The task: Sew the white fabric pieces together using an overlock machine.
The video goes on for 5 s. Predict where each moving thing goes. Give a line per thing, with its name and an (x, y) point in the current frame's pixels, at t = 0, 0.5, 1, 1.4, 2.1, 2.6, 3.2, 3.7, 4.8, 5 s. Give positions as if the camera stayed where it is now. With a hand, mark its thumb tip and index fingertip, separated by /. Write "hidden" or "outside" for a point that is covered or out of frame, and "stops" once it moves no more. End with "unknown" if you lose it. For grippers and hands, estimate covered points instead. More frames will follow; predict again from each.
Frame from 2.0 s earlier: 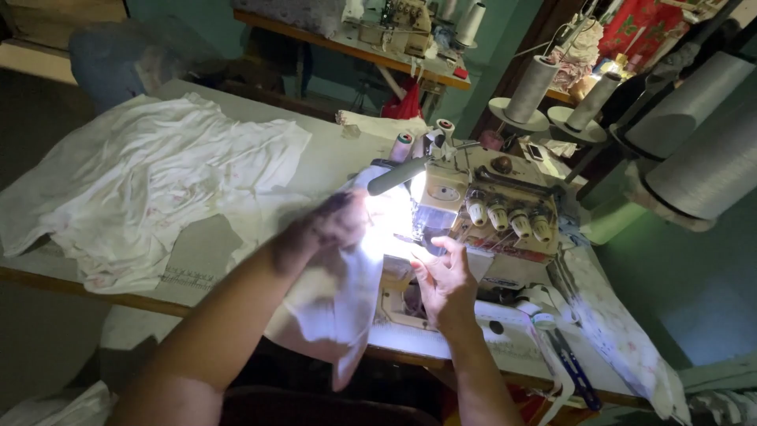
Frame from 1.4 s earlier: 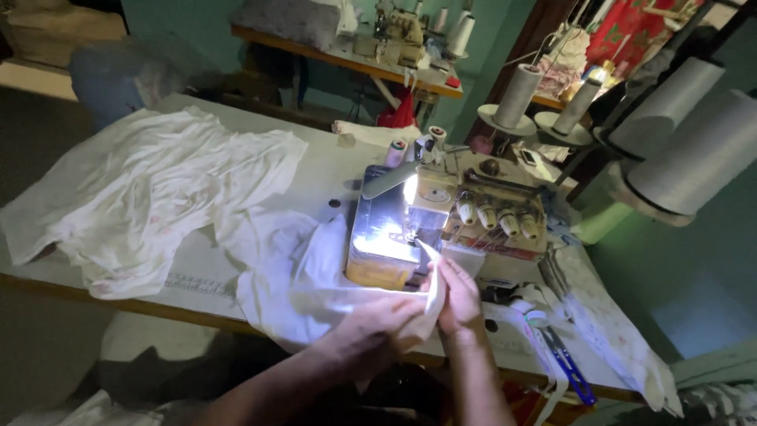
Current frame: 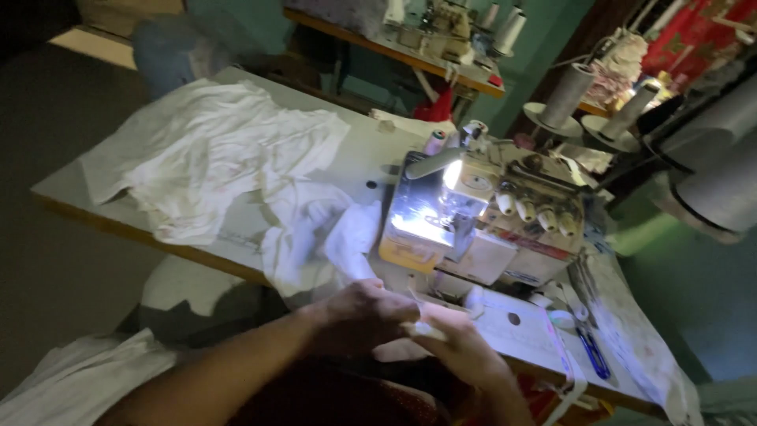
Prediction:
white floral-print garment: (331, 254) (431, 361) (318, 421) outside (331, 236) (354, 268) (340, 238) (341, 255) (339, 243) (344, 240)
left hand: (411, 322)/(401, 321) (296, 246)/(305, 236) outside (284, 369)/(265, 367) (327, 106)/(335, 92) (422, 225)/(427, 218) (427, 250)/(421, 242) (431, 231)/(423, 231) (442, 229)/(439, 236) (445, 230)/(441, 233)
right hand: (410, 331)/(412, 331) (605, 352)/(593, 351) (566, 327)/(554, 327) (350, 397)/(346, 382) (398, 280)/(401, 265) (419, 305)/(420, 298) (426, 253)/(419, 259) (452, 244)/(448, 265) (472, 262)/(471, 261) (433, 281)/(441, 278)

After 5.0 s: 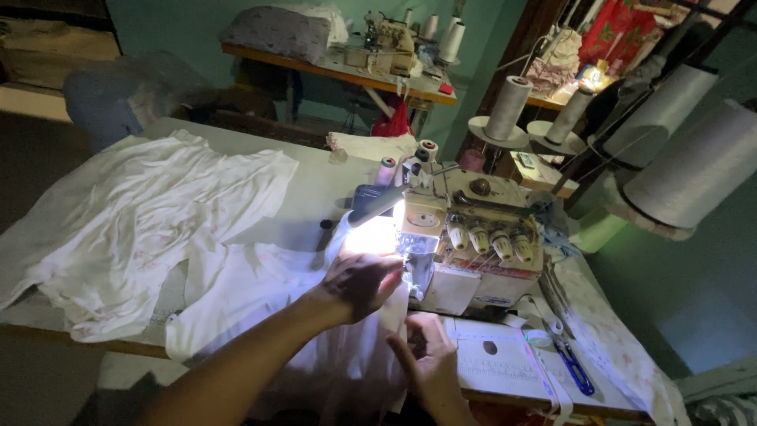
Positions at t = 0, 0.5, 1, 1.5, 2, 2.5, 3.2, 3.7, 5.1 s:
white floral-print garment: (290, 308) (293, 307) (294, 306) (283, 312) (308, 318) (284, 336) (283, 371) (282, 388) (296, 317)
left hand: (398, 277)/(395, 280) (399, 276)/(395, 280) (397, 297)/(398, 298) (396, 294)/(413, 271) (315, 311)/(320, 260) (299, 342)/(300, 334) outside outside (338, 380)/(357, 390)
right hand: (391, 339)/(403, 329) (396, 341)/(402, 354) (405, 340)/(408, 358) (398, 324)/(398, 324) outside/(370, 413) outside outside outside (393, 425)/(381, 417)

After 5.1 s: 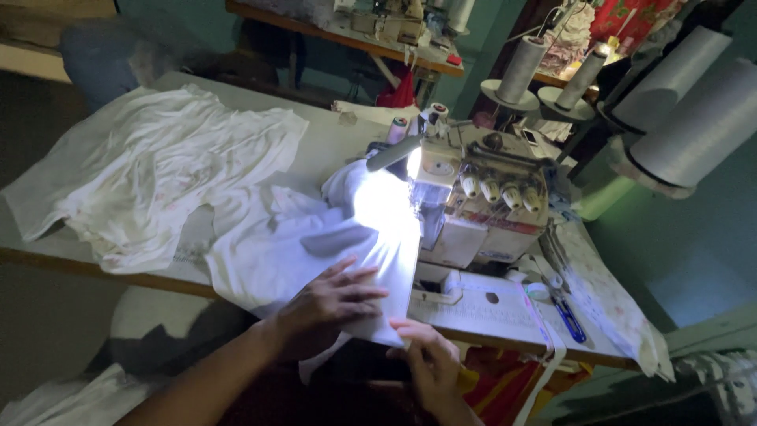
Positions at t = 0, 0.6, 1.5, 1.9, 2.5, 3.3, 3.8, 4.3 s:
white floral-print garment: (319, 248) (333, 248) (308, 220) (294, 213) (288, 218) (289, 219) (291, 208) (297, 204)
white label ribbon: (544, 329) (544, 329) (537, 315) (523, 299) (526, 297) (519, 285) (519, 279) (512, 273)
left hand: (357, 306)/(375, 316) (343, 245)/(345, 213) (407, 270)/(418, 260) (402, 236)/(404, 237) (396, 226)/(399, 225) (411, 222)/(412, 210) (413, 229)/(415, 214) (407, 231)/(404, 232)
right hand: (409, 342)/(397, 336) (419, 244)/(412, 239) (468, 289)/(469, 295) (472, 274)/(453, 264) (436, 240)/(440, 232) (439, 232)/(430, 222) (434, 227)/(430, 223) (437, 217)/(430, 211)

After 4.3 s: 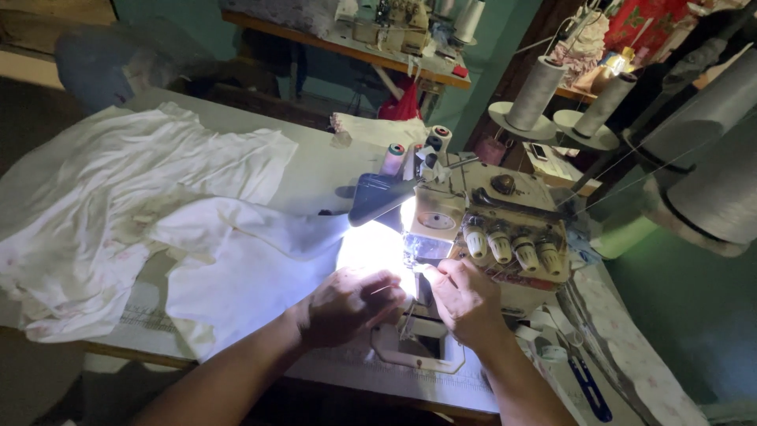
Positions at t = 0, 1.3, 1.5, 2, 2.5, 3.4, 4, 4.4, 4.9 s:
white floral-print garment: (260, 266) (253, 269) (255, 267) (222, 257) (332, 388) outside outside outside outside
white label ribbon: (523, 337) (545, 370) stops
left hand: (396, 299)/(392, 300) (401, 308)/(393, 308) (400, 308)/(401, 305) (353, 233)/(351, 222) (330, 332)/(330, 320) outside outside unknown
right hand: (434, 276)/(426, 269) (439, 293)/(423, 285) (430, 300)/(417, 290) (424, 323)/(415, 323) (453, 316)/(443, 321) (441, 290)/(430, 306) (404, 206)/(415, 241) (276, 262)/(274, 272) outside

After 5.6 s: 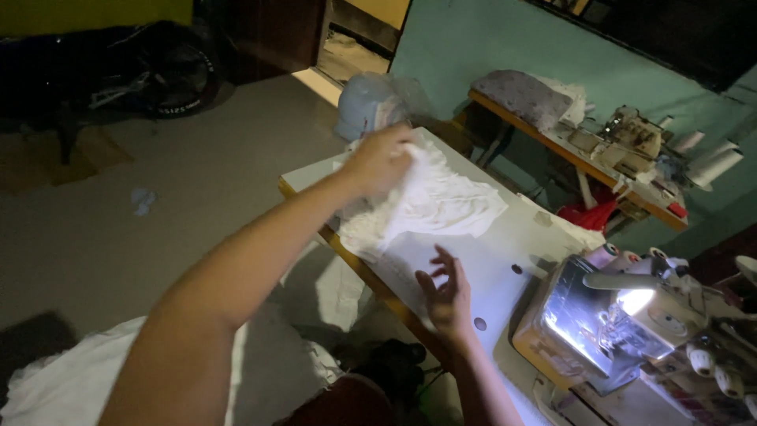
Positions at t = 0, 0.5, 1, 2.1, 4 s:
white floral-print garment: (396, 195) (445, 262) (443, 355) (453, 356) (496, 366)
left hand: (409, 165)/(418, 147) (494, 151)/(494, 148) (497, 394)/(493, 375) (460, 282)/(463, 278) (568, 340)/(580, 337)
right hand: (418, 273)/(439, 248) (519, 367)/(523, 331) (550, 355)/(541, 330) (512, 368)/(510, 365) outside

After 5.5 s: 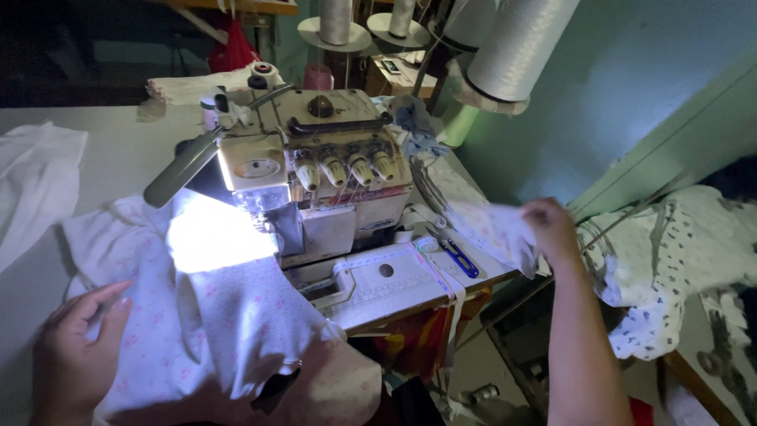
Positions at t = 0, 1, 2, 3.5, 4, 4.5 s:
white floral-print garment: (219, 308) (194, 347) (194, 347) (134, 332) (131, 314) (146, 309)
white fabric strip: (497, 231) (299, 352) (266, 359) (243, 307) (252, 307) (269, 295)
left hand: (120, 302)/(123, 286) (297, 364)/(288, 384) (203, 318)/(214, 316) (219, 240)/(222, 240) (239, 280)/(250, 251) (255, 275)/(269, 238)
right hand: (527, 217)/(522, 212) (323, 318)/(313, 314) (327, 382)/(316, 387) (250, 372)/(240, 372) (275, 357)/(265, 353) (293, 341)/(285, 338)

